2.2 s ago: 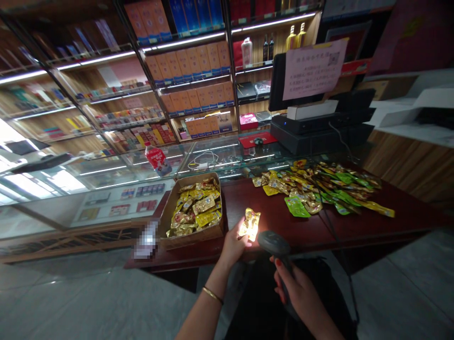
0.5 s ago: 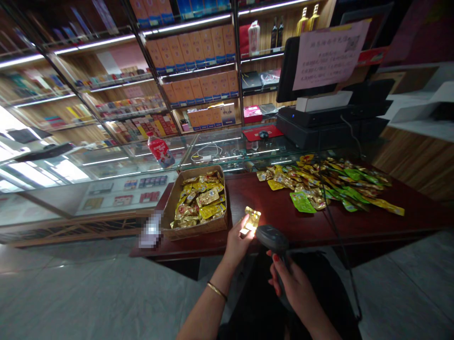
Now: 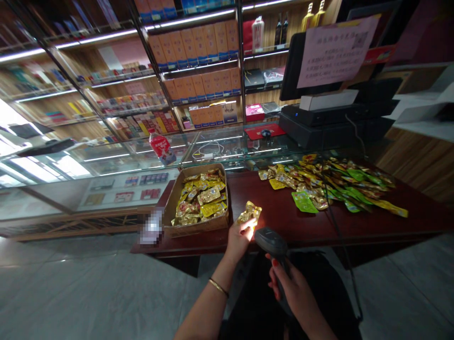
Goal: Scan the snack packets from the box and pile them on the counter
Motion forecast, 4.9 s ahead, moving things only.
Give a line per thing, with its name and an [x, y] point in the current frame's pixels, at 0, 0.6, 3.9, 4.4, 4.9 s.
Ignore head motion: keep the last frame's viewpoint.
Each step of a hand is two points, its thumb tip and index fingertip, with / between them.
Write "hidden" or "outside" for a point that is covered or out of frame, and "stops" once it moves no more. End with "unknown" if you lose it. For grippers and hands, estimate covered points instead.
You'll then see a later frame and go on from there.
handheld barcode scanner: [272, 244] [277, 243] [297, 251] [292, 252] [272, 235]
left hand: [252, 227]/[256, 220] [254, 229]/[249, 211] [260, 229]/[247, 204] stops
right hand: [273, 259]/[266, 260] [276, 256]/[270, 260] [302, 273]/[289, 271] [294, 272]/[281, 269] [275, 251]/[270, 257]

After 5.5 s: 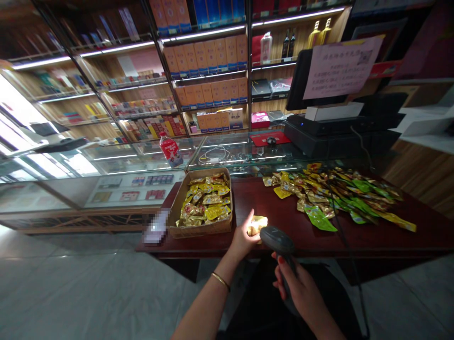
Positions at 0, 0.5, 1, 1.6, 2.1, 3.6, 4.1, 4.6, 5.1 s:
handheld barcode scanner: [278, 242] [274, 243] [280, 249] [281, 250] [277, 244] hidden hidden [302, 285] [311, 297]
gold snack packet: [258, 226] [258, 226] [259, 225] [258, 226] [257, 223] [275, 180] hidden hidden hidden
left hand: [263, 235]/[252, 210] [265, 237]/[253, 210] [264, 236]/[253, 210] [264, 235]/[253, 210] [261, 232]/[250, 208] [282, 199]/[279, 181] [213, 209]/[214, 197] [258, 216]/[249, 210] [261, 221]/[260, 210]
right hand: [279, 255]/[272, 260] [274, 261]/[272, 259] [280, 268]/[275, 268] [282, 268]/[273, 267] [276, 261]/[274, 272] unknown

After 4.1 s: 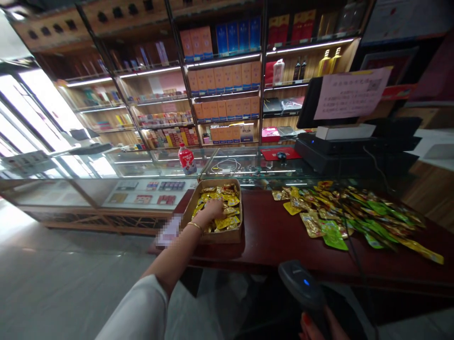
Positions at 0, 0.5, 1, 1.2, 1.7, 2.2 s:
handheld barcode scanner: hidden [314, 305] [324, 317] [322, 317] [309, 284] [302, 263]
left hand: [224, 218]/[225, 206] [268, 228]/[260, 222] [271, 234]/[270, 224] [272, 237]/[269, 223] [274, 245]/[272, 226] [271, 246]/[271, 228]

